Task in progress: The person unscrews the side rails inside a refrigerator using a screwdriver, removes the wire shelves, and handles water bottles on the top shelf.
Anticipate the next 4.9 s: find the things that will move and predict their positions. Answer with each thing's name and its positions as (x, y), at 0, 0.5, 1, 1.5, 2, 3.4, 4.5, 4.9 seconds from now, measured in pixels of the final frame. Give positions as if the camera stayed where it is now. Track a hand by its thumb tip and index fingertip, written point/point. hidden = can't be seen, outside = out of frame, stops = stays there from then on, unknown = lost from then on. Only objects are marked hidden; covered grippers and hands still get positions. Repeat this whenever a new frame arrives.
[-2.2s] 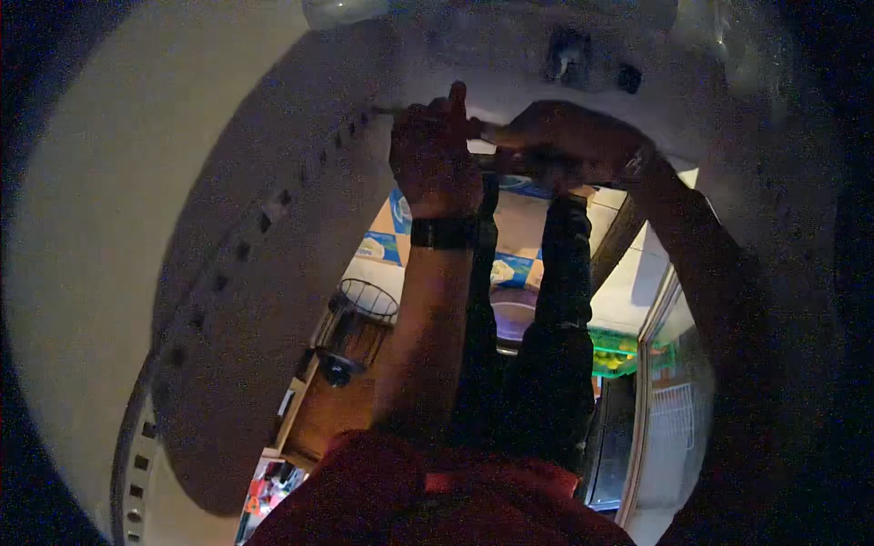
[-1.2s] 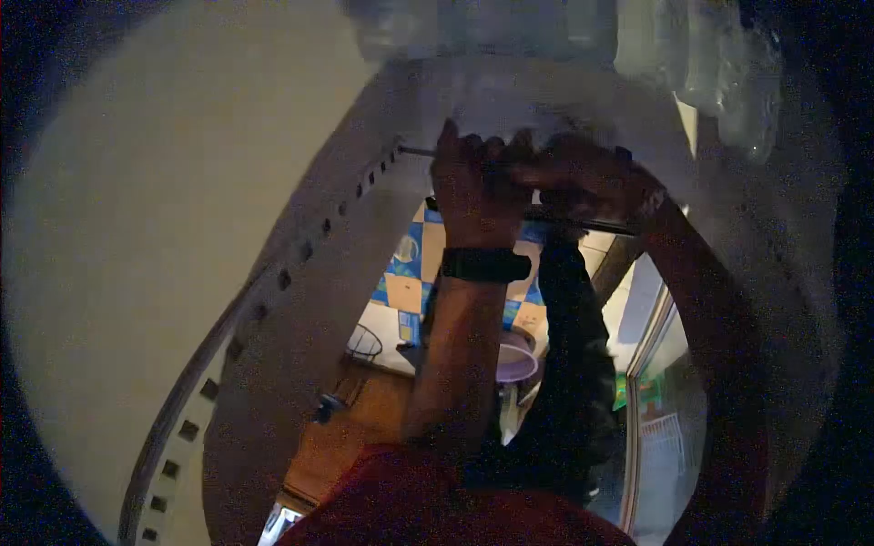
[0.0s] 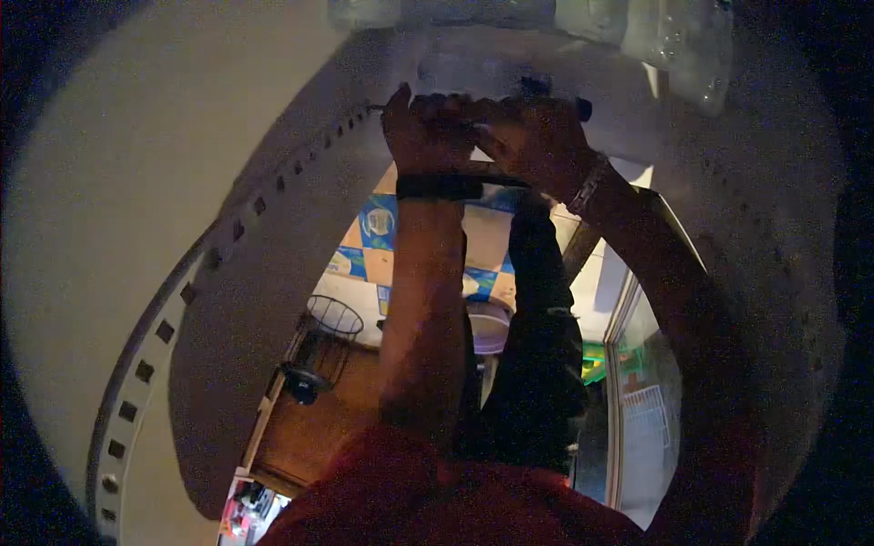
red-handled screwdriver: (475, 126) (461, 132) (440, 131) (441, 125) (427, 119) (458, 121) (462, 111) (461, 104)
left hand: (403, 83)/(424, 99) (392, 98)/(401, 88) (380, 92)/(383, 91) (384, 87)/(379, 86) (396, 95)/(399, 89) (409, 85)/(410, 73) (400, 68)/(418, 79) (391, 69)/(412, 80)
right hand: (472, 135)/(487, 114) (476, 144)/(479, 134) (465, 140)/(470, 140) (463, 135)/(467, 133) (466, 145)/(462, 133) (494, 128)/(490, 126) (482, 123)/(475, 107) (479, 120)/(475, 102)

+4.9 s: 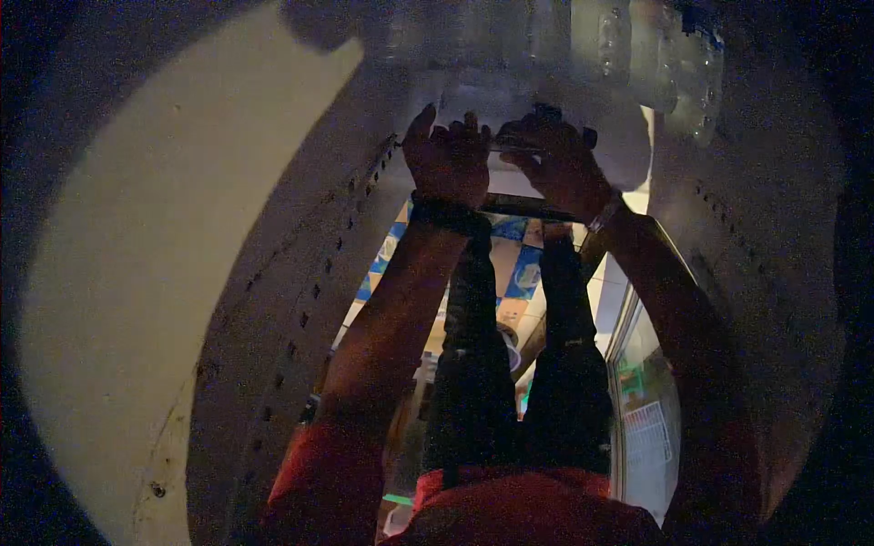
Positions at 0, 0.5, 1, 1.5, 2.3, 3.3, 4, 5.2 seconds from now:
red-handled screwdriver: (492, 146) (505, 142) (490, 139) (494, 151) (480, 161) (498, 177) (482, 190) (479, 177)
white slotted shelf rail: (303, 321) (303, 321) (303, 321) (303, 321) (303, 321) (303, 321) (303, 321) (404, 301)
left hand: (427, 109)/(446, 121) (435, 113)/(454, 125) (507, 164)/(493, 139) (484, 170)/(484, 137) (462, 166)/(460, 139) (486, 183)/(489, 163) (395, 333)/(395, 302) (403, 326)/(404, 319)
right hand: (508, 162)/(504, 145) (520, 147)/(517, 130) (522, 145)/(527, 120) (518, 171)/(523, 146) (522, 180)/(531, 148) (535, 196)/(546, 167) (498, 215)/(502, 200) (498, 188)/(509, 185)

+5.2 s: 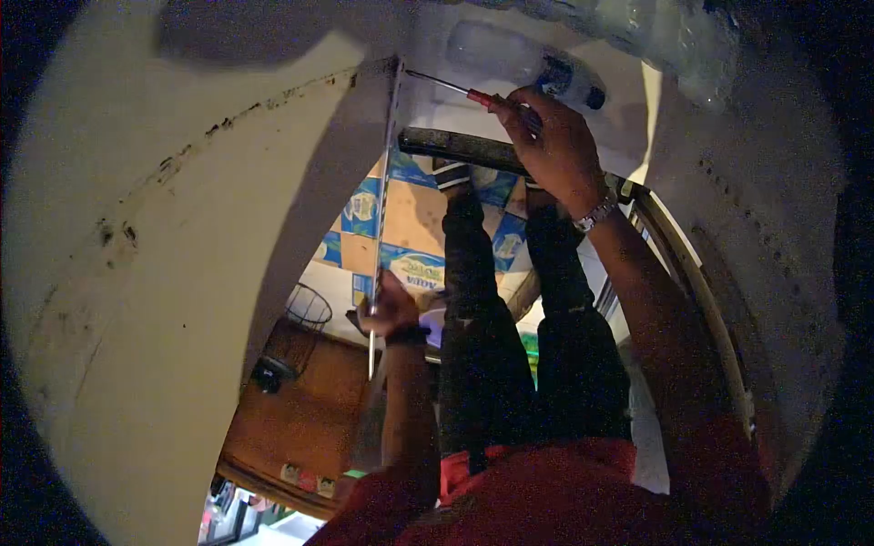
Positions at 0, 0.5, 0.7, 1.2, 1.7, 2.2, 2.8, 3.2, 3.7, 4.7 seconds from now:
red-handled screwdriver: (482, 98) (484, 93) (483, 91) (492, 91) (482, 87) (482, 85) (483, 81) (481, 82) (464, 71) (442, 80)
white slotted shelf rail: (378, 253) (308, 313) (298, 320) (276, 325) (261, 323) (253, 325) (259, 327) (259, 322) (277, 321) (279, 316)
left hand: (375, 280)/(377, 274) (287, 442)/(281, 401) (275, 446)/(260, 415) (248, 464)/(234, 430) (229, 459)/(216, 432) (227, 458)/(206, 433) (234, 454)/(215, 438) (227, 461)/(214, 438) (238, 466)/(219, 449) (240, 468)/(221, 442)
right hand: (503, 110)/(515, 111) (499, 102)/(510, 100) (496, 99)/(509, 98) (509, 98)/(515, 102) (500, 96)/(508, 99) (503, 92)/(509, 95) (498, 93)/(514, 85) (479, 87)/(498, 85) (462, 77)/(482, 82) (429, 88)/(440, 75)

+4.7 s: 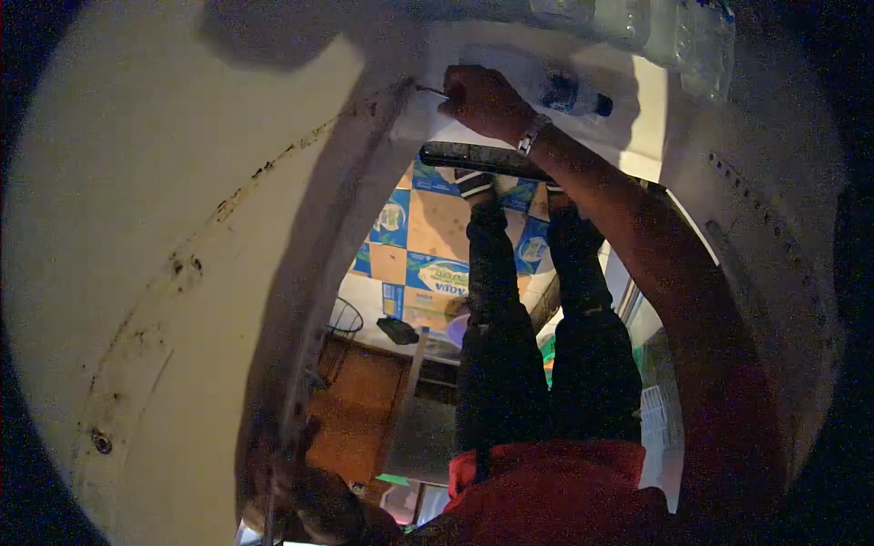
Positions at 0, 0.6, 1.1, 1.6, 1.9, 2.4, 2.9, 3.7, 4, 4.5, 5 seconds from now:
red-handled screwdriver: (453, 98) (471, 109) (465, 128) (454, 127) (503, 160) hidden hidden hidden hidden hidden hidden
white slotted shelf rail: (314, 328) (329, 329) (319, 325) (318, 322) (351, 357) (391, 496) outside (36, 384) hidden hidden hidden
left hand: (277, 467)/(260, 443) (269, 456)/(253, 432) (268, 452)/(255, 426) (283, 455)/(274, 428) (283, 462)/(276, 433) outside/(307, 527) outside unknown
right hand: (442, 106)/(452, 94) (411, 88)/(423, 99) (419, 101)/(430, 106) (420, 90)/(428, 88) (470, 115)/(481, 109) (551, 389)/(554, 389) (476, 511)/(481, 510) (361, 518)/(367, 512) (369, 497)/(376, 492) (360, 496)/(362, 493) (368, 487)/(368, 486)

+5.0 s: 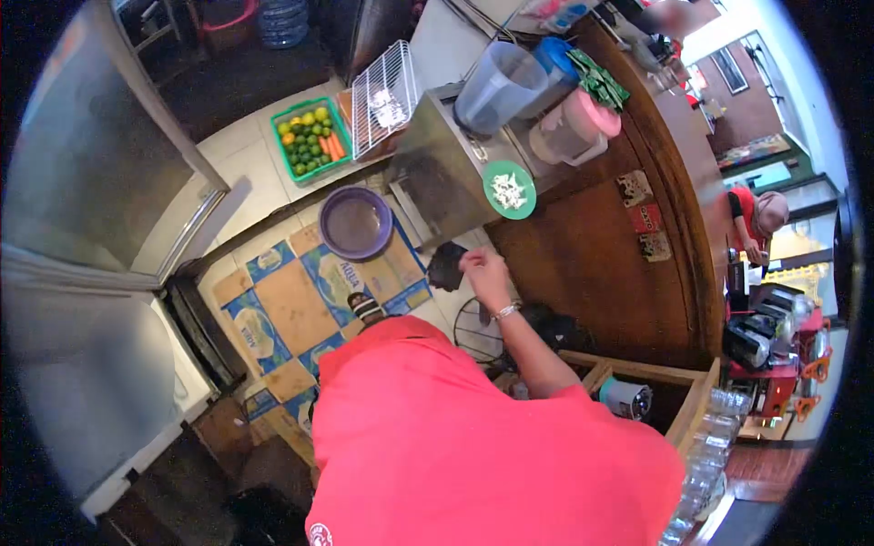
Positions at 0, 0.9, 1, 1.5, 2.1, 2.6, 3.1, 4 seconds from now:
red-handled screwdriver: hidden (328, 244) (262, 270) (159, 302) (140, 377) (166, 321) (160, 335) (136, 333)
left hand: (303, 437)/(301, 443) (282, 356)/(264, 353) (268, 318)/(228, 300) (175, 361)/(174, 362) (128, 376)/(137, 375) (160, 408)/(163, 411) (146, 424)/(147, 423) (111, 353)/(121, 376)
right hand: (464, 262)/(468, 260) (298, 205)/(297, 214) (223, 231)/(225, 240) (161, 316)/(161, 308) (145, 366)/(145, 364) (171, 319)/(167, 323) (164, 335)/(161, 338) (140, 339)/(139, 338)

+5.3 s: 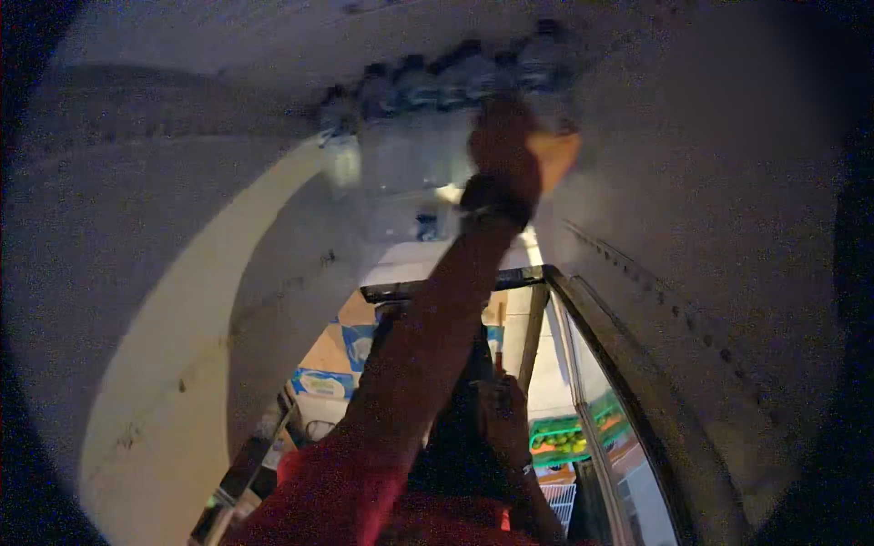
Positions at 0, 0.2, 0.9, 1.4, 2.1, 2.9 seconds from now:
red-handled screwdriver: (498, 366) (497, 363) (491, 351) (437, 323) (487, 372) (520, 351)
small water bottle with blue label: (341, 150) (341, 150) (341, 150) (341, 150) (350, 223) (497, 233)
left hand: (556, 132)/(525, 130) (555, 107)/(521, 105) (444, 242)/(438, 229) (357, 196)/(344, 187) (374, 232)/(345, 218) (489, 239)/(486, 219)
right hand: (486, 385)/(491, 376) (494, 391)/(494, 382) (485, 376)/(488, 353) (444, 363)/(454, 348) (487, 399)/(495, 389) (514, 373)/(521, 361)

